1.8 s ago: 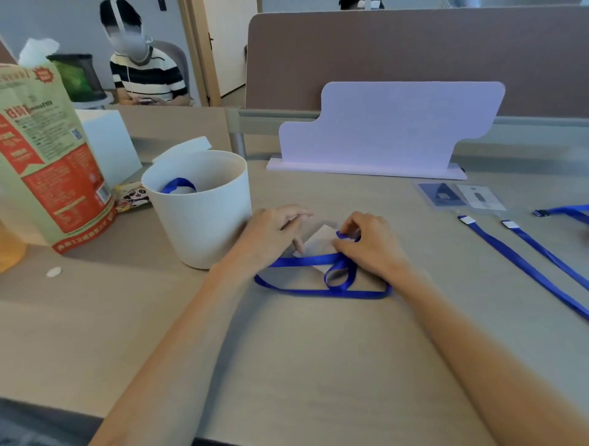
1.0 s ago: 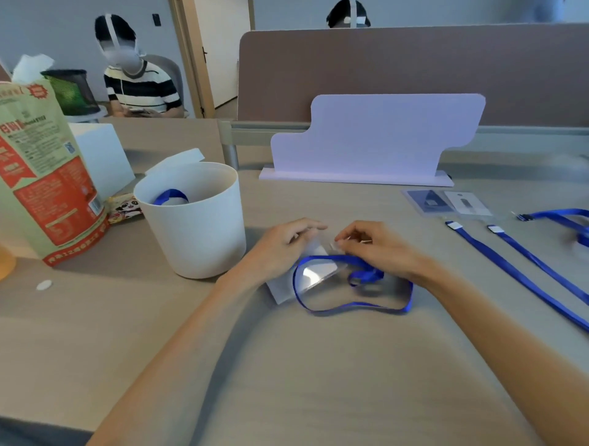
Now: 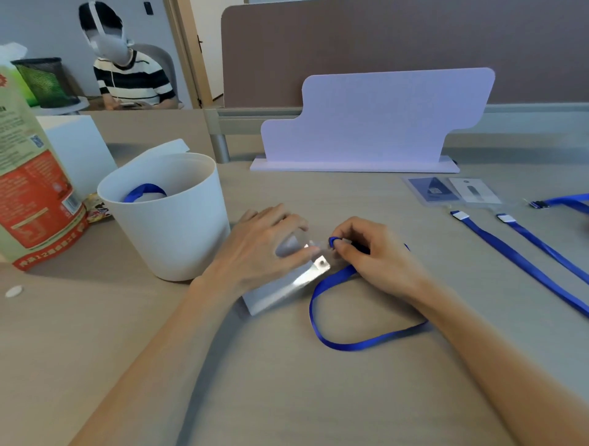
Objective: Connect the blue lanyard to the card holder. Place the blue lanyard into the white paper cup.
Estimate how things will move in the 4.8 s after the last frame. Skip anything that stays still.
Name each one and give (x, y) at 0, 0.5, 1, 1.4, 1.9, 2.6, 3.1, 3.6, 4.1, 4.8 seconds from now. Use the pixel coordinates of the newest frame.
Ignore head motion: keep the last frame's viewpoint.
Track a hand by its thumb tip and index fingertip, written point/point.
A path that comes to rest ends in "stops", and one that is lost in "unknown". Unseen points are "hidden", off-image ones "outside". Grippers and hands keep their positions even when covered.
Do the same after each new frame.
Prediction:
blue lanyard: (345, 290) (353, 286) (351, 292) (350, 287) (359, 284) (355, 285) (327, 226) (322, 231) (251, 151) hidden
clear card holder with white card: (287, 274) (290, 280) (302, 248) (296, 270) (296, 262) (279, 263) stops
left hand: (317, 246)/(305, 231) (315, 225)/(308, 238) (310, 224)/(310, 214) (305, 222)/(313, 213) (311, 219)/(303, 211) (350, 257)/(363, 229) (281, 223)/(297, 207) (299, 230)/(313, 217) (233, 159)/(228, 153) (123, 149)/(128, 132)
right hand: (337, 242)/(332, 246) (330, 234)/(329, 243) (332, 231)/(330, 240) (336, 231)/(333, 237) (346, 226)/(342, 231) (376, 198)/(374, 198) (422, 204)/(417, 186) (332, 264)/(351, 267) (278, 161)/(279, 176) (153, 134)/(146, 123)

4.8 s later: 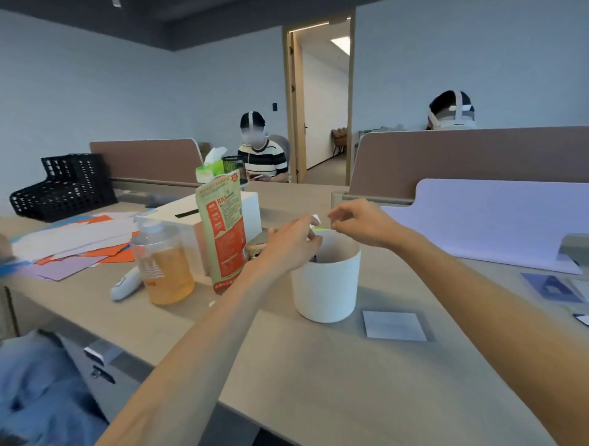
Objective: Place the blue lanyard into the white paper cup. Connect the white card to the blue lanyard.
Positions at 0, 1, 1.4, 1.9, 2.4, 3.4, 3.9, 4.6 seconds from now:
blue lanyard: outside outside outside outside outside (450, 324) (456, 319) (468, 324)
left hand: (318, 232)/(317, 220) outside outside outside (548, 280)/(548, 272) (446, 286)/(432, 287) (429, 296)/(431, 275) (430, 341)/(412, 304)
right hand: (335, 224)/(328, 215) outside outside outside outside (449, 312)/(447, 311) (485, 304)/(474, 308) (513, 304)/(511, 297)

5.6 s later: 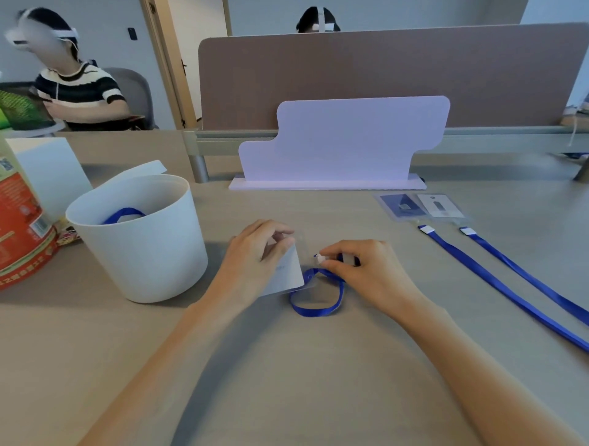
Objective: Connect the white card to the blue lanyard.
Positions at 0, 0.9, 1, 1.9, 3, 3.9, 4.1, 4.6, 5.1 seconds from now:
clear card holder with white card: (285, 271) (322, 329) (320, 326) (307, 319) (302, 317) (312, 262) (307, 257) (315, 213) (356, 212)
blue lanyard: (319, 288) (357, 293) (357, 293) (353, 284) (354, 285) (382, 275) (382, 276) (389, 289) (379, 267)
left hand: (287, 236)/(292, 232) (317, 274)/(318, 265) (317, 270)/(320, 269) (315, 259)/(321, 268) (309, 254)/(323, 265) (301, 244)/(279, 223) (301, 236)/(266, 215) (296, 213)/(277, 205) (314, 225)/(332, 205)
right hand: (323, 257)/(320, 253) (318, 249)/(329, 254) (320, 246)/(329, 252) (321, 246)/(329, 260) (319, 252)/(329, 258) (351, 233)/(352, 241) (350, 241)/(348, 250) (362, 244)/(359, 248) (379, 220)/(372, 223)

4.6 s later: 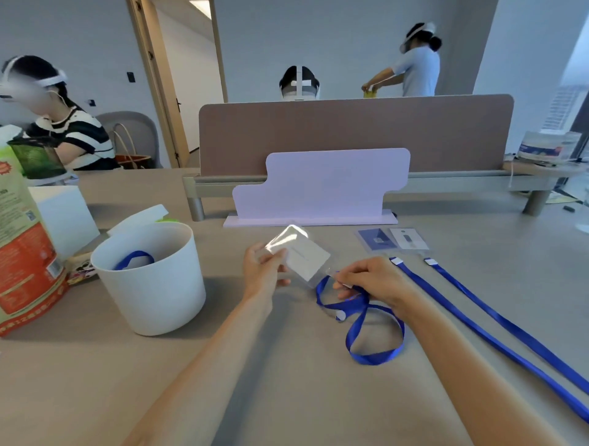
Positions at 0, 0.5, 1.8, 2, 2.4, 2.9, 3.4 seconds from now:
clear card holder with white card: (299, 252) (335, 248) (347, 241) (356, 250) stops
blue lanyard: (359, 315) (354, 296) (472, 315) (473, 342) (461, 342) (490, 379) (494, 370)
left hand: (284, 252)/(268, 244) (301, 259)/(316, 241) (339, 260)/(346, 239) (378, 287)/(388, 272) (378, 292)/(387, 281) (380, 291)/(386, 273) (372, 321)/(390, 319)
right hand: (339, 277)/(337, 281) (354, 255)/(349, 257) (478, 333)/(446, 316) (470, 341)/(442, 327) (549, 386)/(520, 371) outside (515, 346)/(515, 377)

